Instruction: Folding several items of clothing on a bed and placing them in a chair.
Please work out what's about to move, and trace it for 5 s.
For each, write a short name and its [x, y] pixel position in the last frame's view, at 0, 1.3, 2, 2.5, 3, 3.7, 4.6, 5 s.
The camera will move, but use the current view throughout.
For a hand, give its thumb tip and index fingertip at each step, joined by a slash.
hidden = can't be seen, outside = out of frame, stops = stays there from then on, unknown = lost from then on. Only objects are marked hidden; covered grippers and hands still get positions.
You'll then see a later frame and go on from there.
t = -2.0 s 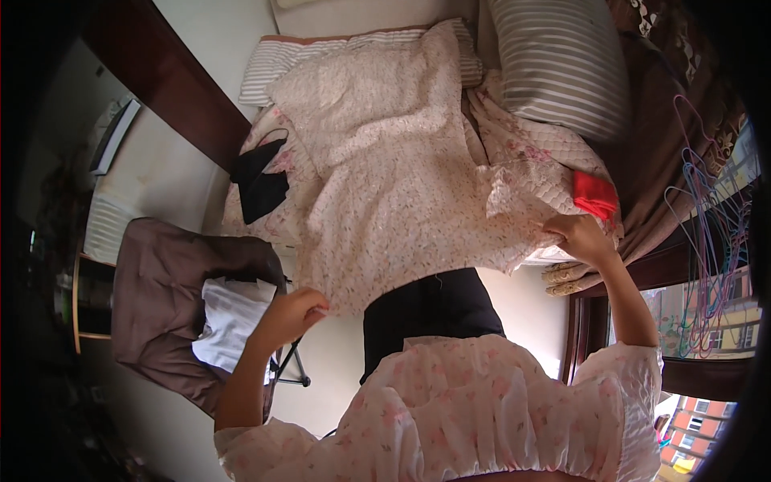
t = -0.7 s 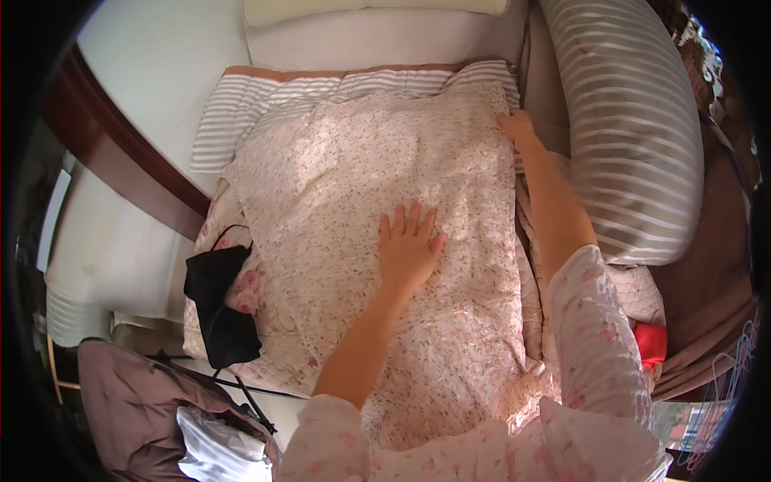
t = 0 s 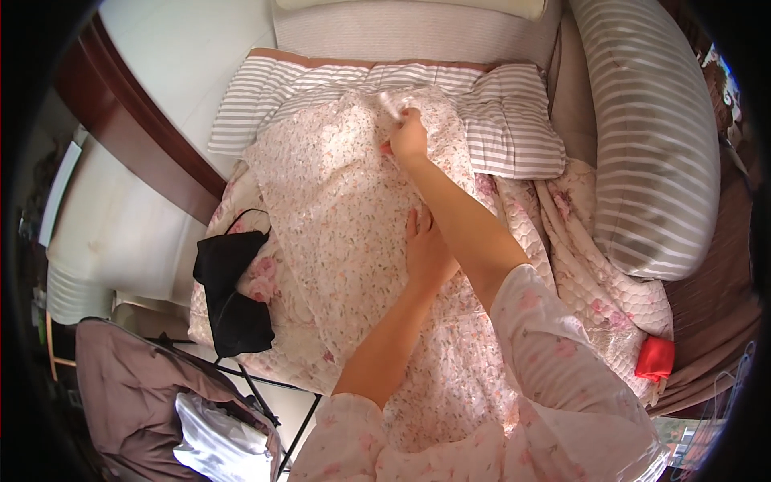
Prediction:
pink floral dress: [379, 259] [412, 301] [448, 365] [423, 328] [417, 338] [429, 338] [403, 313] [376, 240]
left hand: [462, 237]/[455, 211] [464, 284]/[459, 261] [515, 407]/[509, 391] [451, 397]/[438, 381] [422, 394]/[405, 377] [420, 392]/[421, 374] [341, 281]/[313, 262] [325, 308]/[305, 295]
right hand: [397, 123]/[402, 111] [516, 314]/[509, 293] [558, 433]/[545, 418] [522, 440]/[527, 414] [513, 479]/[513, 445] [530, 455]/[531, 447] [523, 372]/[513, 365] [273, 204]/[276, 182]

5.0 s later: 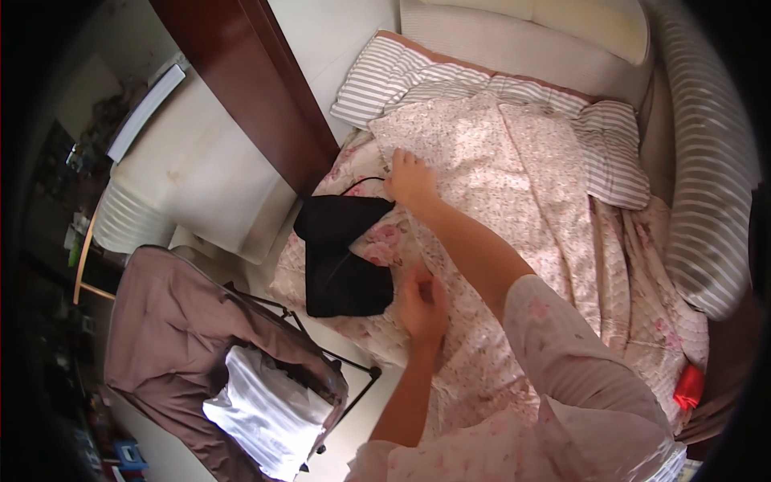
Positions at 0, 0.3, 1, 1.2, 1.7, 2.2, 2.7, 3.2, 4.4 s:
pink floral dress: [488, 229] [497, 235] [536, 263] [544, 268] [531, 274] [521, 304] [523, 340] [550, 391] [550, 361]
left hand: [434, 282]/[417, 266] [449, 293]/[432, 270] [511, 355]/[519, 325] [506, 362]/[507, 335] [486, 390]/[491, 364] [427, 408]/[424, 379] [375, 383]/[383, 376] [588, 461]/[595, 448] [472, 427]/[484, 410]
right hand: [393, 176]/[399, 156] [399, 146]/[402, 146] [527, 111]/[527, 111] [559, 132]/[566, 126] [495, 172]/[492, 157] [495, 382]/[485, 361] [476, 442]/[469, 429] [499, 448]/[495, 437] [540, 423]/[543, 411]

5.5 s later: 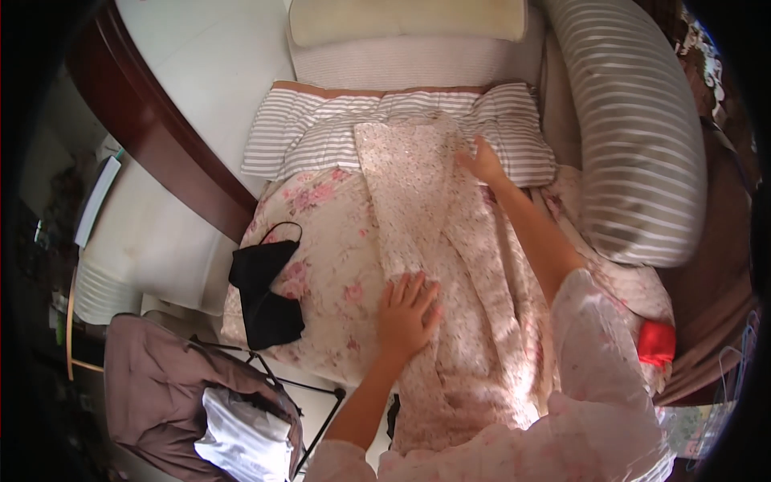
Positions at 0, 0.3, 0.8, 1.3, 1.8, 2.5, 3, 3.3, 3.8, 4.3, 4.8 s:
pink floral dress: [446, 271] [433, 262] [444, 321] [458, 318] [450, 339] [447, 351] [450, 363] [446, 343] [438, 284] stops
left hand: [430, 309]/[427, 288] [431, 308]/[430, 288] [410, 296]/[407, 278] [411, 242]/[397, 241] [381, 300]/[373, 285] [391, 342]/[395, 320] [396, 454]/[422, 448] [385, 413]/[398, 401] [363, 241]/[378, 246] [371, 258]/[350, 239] [417, 280]/[402, 257]
right hand: [444, 160]/[464, 141] [427, 127]/[440, 117] [488, 274]/[459, 267] [474, 250]/[484, 235] [500, 282]/[507, 263] [483, 323]/[471, 302] [513, 425]/[492, 433] [517, 401]/[504, 376] [475, 227]/[477, 220] [477, 211]/[490, 192] [448, 241]/[445, 221]

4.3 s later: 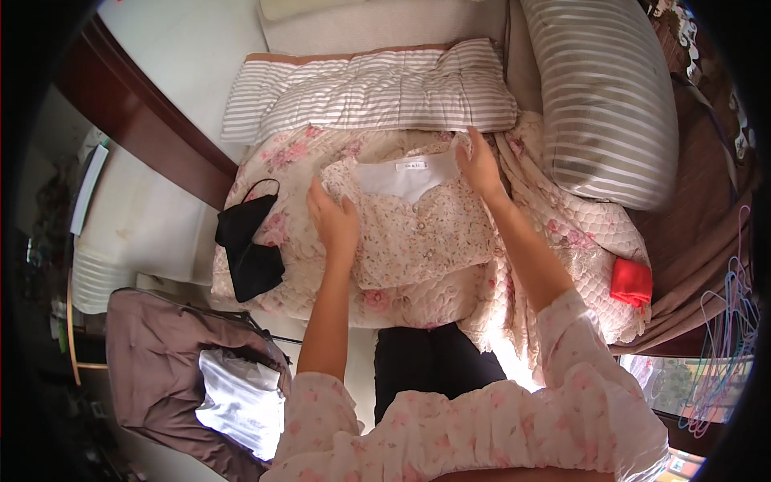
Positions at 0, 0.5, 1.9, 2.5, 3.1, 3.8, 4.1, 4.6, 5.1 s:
pink floral dress: [412, 223] [407, 223] [187, 404] [232, 410] [237, 404] stops
white camisole bra top: [331, 330] [331, 330] [331, 330] hidden hidden hidden hidden [332, 391] [429, 346]
left hand: [346, 203]/[326, 187] [391, 223]/[376, 201] [210, 437]/[202, 425] [238, 415]/[219, 415] [253, 418]/[242, 414] [321, 313]/[323, 306] [325, 345]/[320, 329] [289, 417]/[270, 355] [395, 393]/[355, 319]
right hand: [446, 154]/[459, 137] [420, 185]/[417, 167] [215, 373]/[211, 359] [238, 395]/[222, 382] [298, 356]/[286, 353] [351, 289]/[331, 277] [350, 284]/[331, 270] [391, 346]/[371, 337] [468, 345]/[439, 329]

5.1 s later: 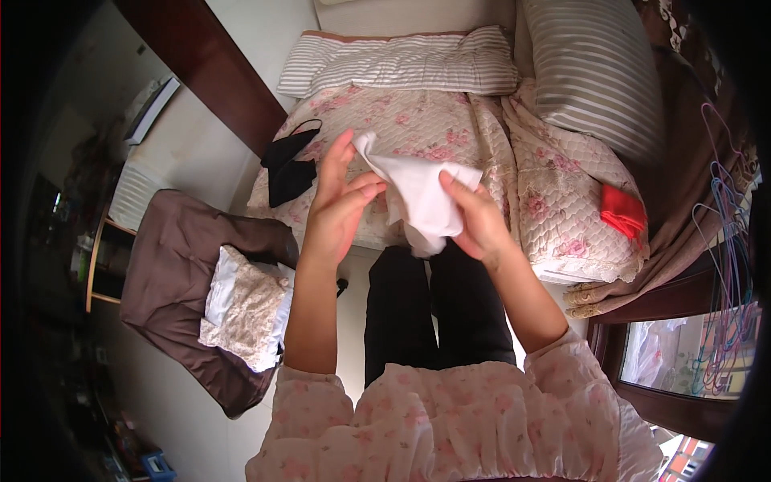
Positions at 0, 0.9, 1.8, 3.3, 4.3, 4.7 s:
white camisole bra top: [419, 195] [450, 202] [411, 188] [471, 170] [438, 172] [435, 171]
left hand: [382, 196]/[363, 136] [401, 198]/[382, 154] [373, 148]/[380, 135] [291, 181]/[333, 152] [371, 143]/[368, 141] [410, 233]/[398, 226]
right hand: [445, 178]/[426, 174] [456, 157]/[444, 162] [464, 142]/[460, 128] [545, 72]/[541, 78] [460, 106]/[466, 107] [475, 191]/[481, 181]

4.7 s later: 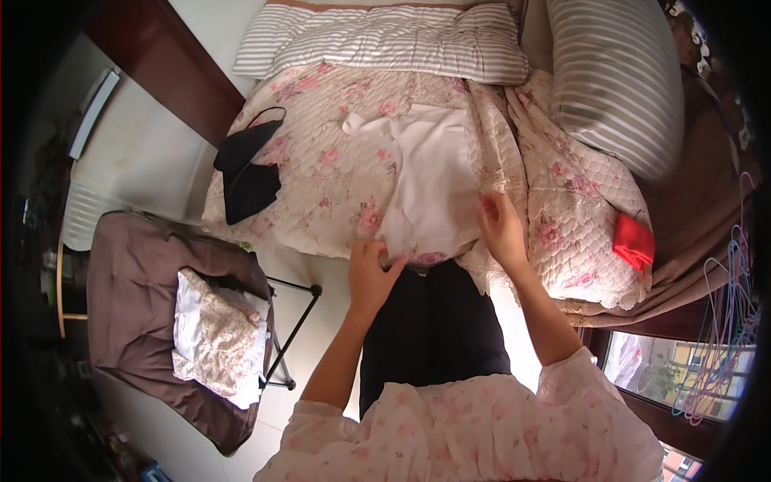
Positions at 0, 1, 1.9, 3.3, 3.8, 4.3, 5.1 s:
white camisole bra top: [430, 181] [427, 181] [421, 188] [430, 184] [428, 181] [439, 180] [391, 215]
left hand: [399, 255]/[385, 248] [339, 218]/[339, 217] [350, 251]/[343, 240] [441, 261]/[443, 244] [459, 254]/[468, 240] [439, 235]/[443, 223] [271, 170]/[279, 169]
right hand: [478, 208]/[485, 195] [473, 228]/[477, 224] [470, 228]/[474, 223] [471, 243]/[478, 243] [482, 247]/[481, 222] [457, 237]/[446, 213] [495, 175]/[490, 180]

